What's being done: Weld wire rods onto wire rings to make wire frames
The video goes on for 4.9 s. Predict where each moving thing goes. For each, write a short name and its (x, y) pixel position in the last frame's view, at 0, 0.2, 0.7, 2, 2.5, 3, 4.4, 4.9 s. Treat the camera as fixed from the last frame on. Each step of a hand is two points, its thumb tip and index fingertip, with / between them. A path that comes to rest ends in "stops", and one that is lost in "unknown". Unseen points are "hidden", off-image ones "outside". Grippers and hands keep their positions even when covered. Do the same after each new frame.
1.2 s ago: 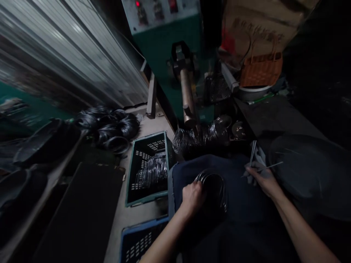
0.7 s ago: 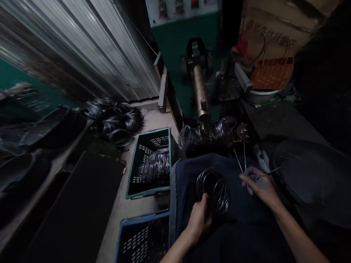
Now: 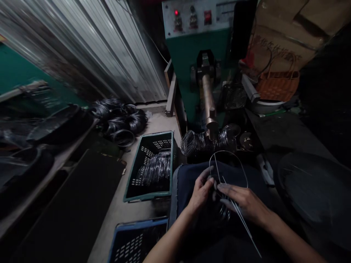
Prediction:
wire ring: (228, 175) (228, 171) (227, 164) (210, 132) (207, 126) (207, 150) (208, 168) (207, 163)
few straight wire rods: (236, 207) (234, 202) (233, 194) (231, 159) (227, 149) (233, 175) (236, 186) (236, 179)
left hand: (214, 178)/(213, 167) (214, 175)/(213, 164) (213, 168)/(212, 158) (203, 136)/(201, 130) (199, 129)/(198, 124) (201, 144)/(202, 148) (202, 161)/(201, 164) (202, 157)/(201, 160)
right hand: (226, 199)/(217, 188) (226, 194)/(217, 185) (225, 186)/(215, 176) (218, 148)/(216, 146) (213, 137)/(213, 139) (223, 166)/(216, 163) (225, 185)/(217, 178) (224, 181)/(216, 174)

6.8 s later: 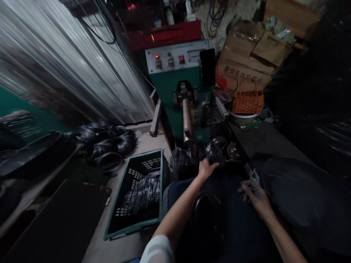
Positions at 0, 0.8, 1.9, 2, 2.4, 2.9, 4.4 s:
wire ring: hidden hidden (207, 194) (208, 192) (208, 189) (208, 182) (190, 143)
few straight wire rods: (250, 183) (242, 184) (199, 198) (200, 197) (201, 193) (200, 186) hidden
left hand: (219, 161)/(214, 160) (195, 225)/(197, 226) (193, 191)/(194, 181) (193, 189)/(194, 180) (192, 186)/(194, 177) unknown
right hand: (243, 185)/(242, 185) (237, 190)/(237, 183) (205, 219)/(194, 204) (206, 217)/(195, 202) (207, 212)/(197, 198) (208, 207)/(196, 193) (197, 155)/(196, 155)

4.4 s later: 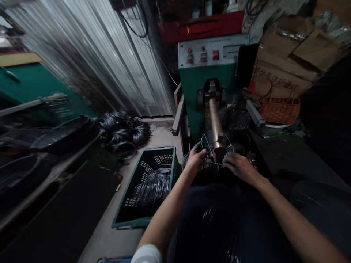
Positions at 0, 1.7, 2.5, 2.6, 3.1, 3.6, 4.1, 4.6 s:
wire ring: (216, 148) (221, 195) (235, 213) (236, 214) (224, 217) (217, 205) (214, 192) (210, 173)
bunch of straight wire rods: hidden hidden (341, 229) (333, 214) outside (259, 251) (254, 229) (243, 192)
left hand: (208, 149)/(203, 142) (216, 185)/(213, 187) (232, 202)/(224, 201) (234, 202)/(225, 203) (216, 201)/(211, 206) (208, 192)/(205, 197) (204, 179)/(203, 184) (203, 164)/(201, 167)

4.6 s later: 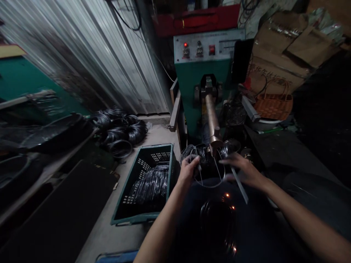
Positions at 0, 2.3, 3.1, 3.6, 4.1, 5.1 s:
bunch of straight wire rods: (239, 183) hidden (264, 162) hidden hidden hidden
bundle of welded wire frames: (188, 156) (188, 156) (188, 156) (188, 156) (192, 148) (196, 152)

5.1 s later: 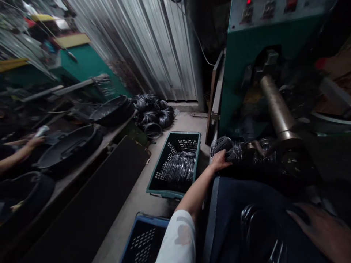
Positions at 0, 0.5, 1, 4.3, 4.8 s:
bundle of welded wire frames: (222, 150) (220, 153) (217, 152) (189, 152) (187, 150)
left hand: (231, 164)/(226, 152) (233, 167)/(225, 155) (232, 167)/(223, 155) (201, 152)/(199, 151) (215, 165)/(215, 156)

